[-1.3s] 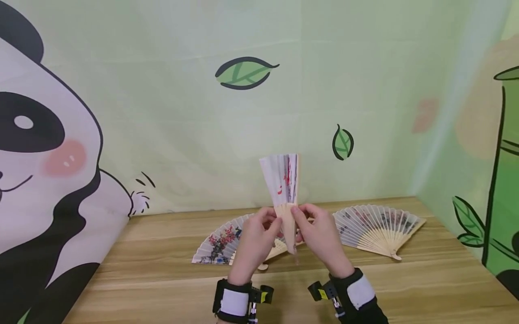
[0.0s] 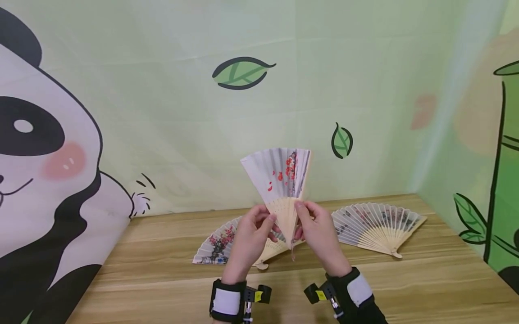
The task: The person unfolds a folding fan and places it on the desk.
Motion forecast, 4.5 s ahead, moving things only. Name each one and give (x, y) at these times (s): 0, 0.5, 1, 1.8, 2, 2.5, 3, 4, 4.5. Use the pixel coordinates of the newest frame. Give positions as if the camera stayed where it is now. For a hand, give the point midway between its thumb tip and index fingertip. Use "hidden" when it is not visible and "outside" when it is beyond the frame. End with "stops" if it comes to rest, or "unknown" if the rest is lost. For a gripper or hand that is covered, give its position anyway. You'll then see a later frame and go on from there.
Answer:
folding fan with red blossoms and gray mountains: (284, 196) (282, 193) (281, 192) (282, 188) (283, 189) (280, 184) (278, 181) stops
left hand: (272, 209) (269, 209) (266, 207) (262, 207) (262, 206) (256, 205) (254, 201) (250, 201) (247, 199)
right hand: (288, 201) (289, 200) (294, 200) (298, 197) (299, 198) (300, 198) (302, 198) (305, 197) (307, 197)

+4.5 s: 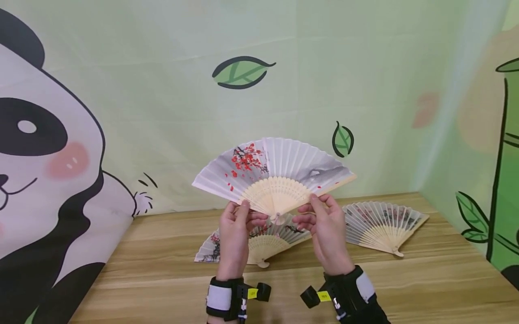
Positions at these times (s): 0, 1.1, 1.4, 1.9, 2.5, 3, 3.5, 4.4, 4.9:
folding fan with red blossoms and gray mountains: (275, 177) (275, 170) (276, 168) (275, 168) (274, 169) (275, 173) (283, 179) (324, 261) (333, 287)
left hand: (247, 198) (243, 196) (244, 196) (245, 197) (242, 195) (242, 197) (236, 200) (251, 275) (253, 299)
right hand: (307, 195) (307, 194) (309, 196) (309, 197) (308, 194) (310, 194) (314, 196) (352, 274) (361, 296)

